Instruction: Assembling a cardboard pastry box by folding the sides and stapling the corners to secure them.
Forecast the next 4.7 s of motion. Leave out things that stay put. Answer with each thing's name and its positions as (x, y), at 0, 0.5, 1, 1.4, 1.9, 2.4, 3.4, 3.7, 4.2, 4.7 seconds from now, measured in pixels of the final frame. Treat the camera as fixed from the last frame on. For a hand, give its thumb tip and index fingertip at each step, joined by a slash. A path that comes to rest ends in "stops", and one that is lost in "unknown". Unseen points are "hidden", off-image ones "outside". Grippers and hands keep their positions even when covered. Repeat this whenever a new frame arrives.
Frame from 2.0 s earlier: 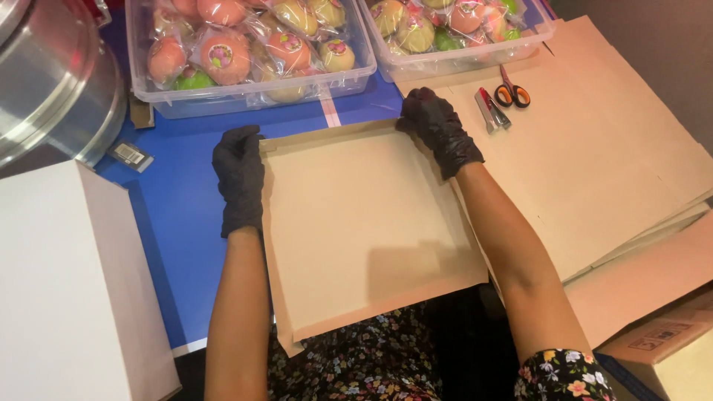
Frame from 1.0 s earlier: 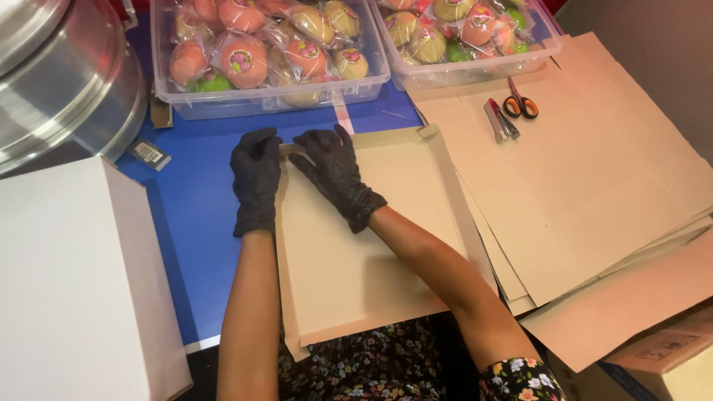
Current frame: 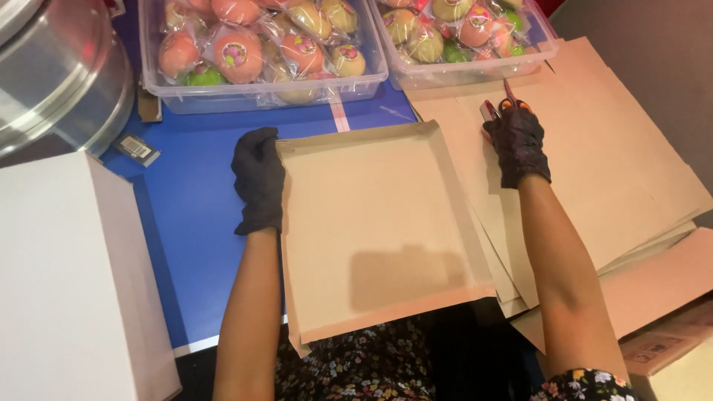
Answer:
red and silver stapler: (490, 115) (457, 85) (302, 138) (295, 147) (307, 126) (339, 127) (288, 133) stops
right hand: (488, 123)/(495, 120) (456, 92)/(449, 91) (304, 141)/(291, 130) (279, 159)/(284, 133) (295, 136)/(301, 112) (352, 126)/(330, 120) (275, 154)/(279, 132) (271, 151)/(275, 126) (274, 148)/(282, 138) (272, 145)/(279, 130)

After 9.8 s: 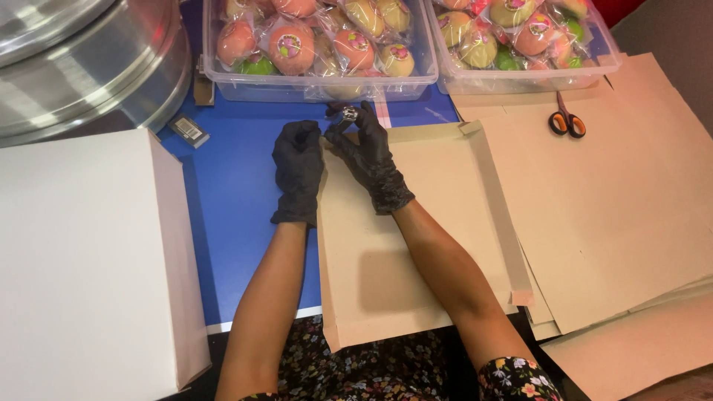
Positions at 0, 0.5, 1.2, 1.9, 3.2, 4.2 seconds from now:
red and silver stapler: (344, 120) (338, 120) (338, 121) (335, 122) (331, 128) (377, 104)
left hand: (312, 127)/(311, 120) (312, 128)/(311, 120) (314, 132)/(312, 124) (319, 139)/(330, 110) (334, 141)/(325, 122) (317, 146)/(320, 128)
right hand: (325, 133)/(334, 126) (318, 135)/(323, 112) (316, 138)/(331, 129) (317, 140)/(321, 131) (324, 142)/(328, 136) (364, 102)/(380, 85)

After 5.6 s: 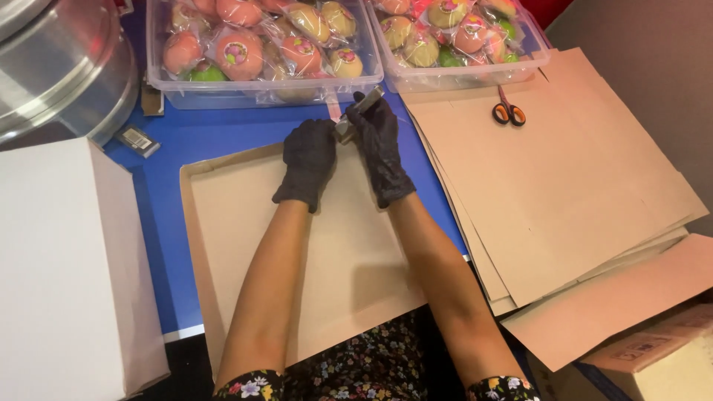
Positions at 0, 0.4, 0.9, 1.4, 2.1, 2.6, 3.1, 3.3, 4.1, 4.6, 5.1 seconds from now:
red and silver stapler: (359, 113) (358, 109) (364, 103) (377, 101) (370, 107) (362, 111) (365, 112) (362, 113) (358, 116) stops
left hand: (334, 129)/(329, 135) (355, 128)/(340, 140) (343, 139)/(338, 123) (333, 143)/(331, 128) (337, 141)/(335, 116) (352, 141)/(333, 98) (346, 139)/(336, 107) (340, 142)/(335, 113) (336, 141)/(331, 118) (344, 152)/(337, 110) (357, 147)/(342, 109)
right hand: (344, 106)/(358, 91) (350, 100)/(353, 95) (354, 104)/(365, 84) (370, 99)/(377, 82) (361, 107)/(370, 88) (349, 114)/(354, 95) (351, 114)/(357, 94) (348, 121)/(354, 98) (343, 130)/(350, 127) (343, 129)/(350, 125) (337, 129)/(345, 123)

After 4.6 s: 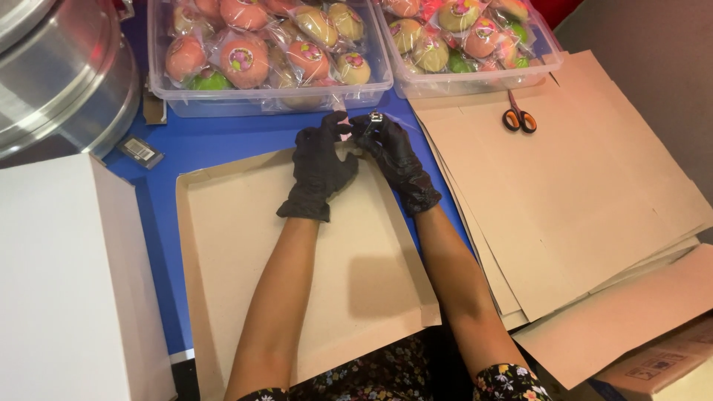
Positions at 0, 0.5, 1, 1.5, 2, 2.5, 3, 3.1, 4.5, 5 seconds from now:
red and silver stapler: (369, 125) (365, 128) (366, 126) (387, 115) (393, 111) (391, 114) (392, 113) (408, 105) (380, 127) (383, 128)
left hand: (353, 160)/(345, 118) (366, 155)/(350, 117) (365, 152)/(347, 134) (352, 149)/(340, 98) (350, 146)/(349, 103) (350, 145)/(349, 111) (358, 144)/(367, 122) (358, 139)/(356, 141) (346, 125)/(341, 130) (352, 146)/(347, 144)
right hand: (353, 139)/(360, 135) (347, 139)/(355, 133) (348, 135)/(355, 129) (373, 115)/(381, 96) (387, 110)/(394, 90) (381, 113)/(387, 93) (391, 109)/(394, 92) (408, 99)/(406, 86) (361, 143)/(369, 111) (389, 118)/(379, 115)

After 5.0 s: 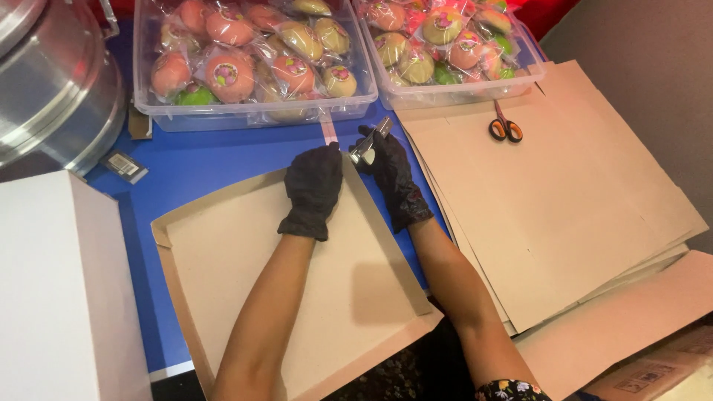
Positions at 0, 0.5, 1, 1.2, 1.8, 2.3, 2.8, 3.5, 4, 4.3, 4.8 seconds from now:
brown cardboard box tray: (289, 273) (294, 276) (289, 282) (305, 271) (319, 260) (318, 263) (319, 265) (291, 277) (285, 288) stops
red and silver stapler: (370, 140) (396, 133) (357, 169) (363, 159) (367, 161) (361, 163) (364, 163) (368, 159) (381, 142) (376, 151) (359, 161)
left hand: (339, 158)/(334, 157) (361, 168)/(349, 168) (345, 165)/(346, 134) (331, 166)/(340, 140) (322, 176)/(325, 173) (302, 172)/(299, 170) (296, 176)/(292, 174) (317, 179)/(320, 171) (328, 179)/(330, 174) (340, 177)/(337, 169) (345, 167)/(347, 150)
right hand: (375, 130)/(366, 127) (383, 137)/(379, 116) (341, 180)/(351, 154) (354, 159)/(353, 149) (353, 169)/(365, 159) (363, 171)/(364, 159) (362, 171)/(360, 158) (357, 169)/(358, 153) (362, 154)/(368, 146) (366, 158)/(364, 164) (345, 174)/(355, 165)

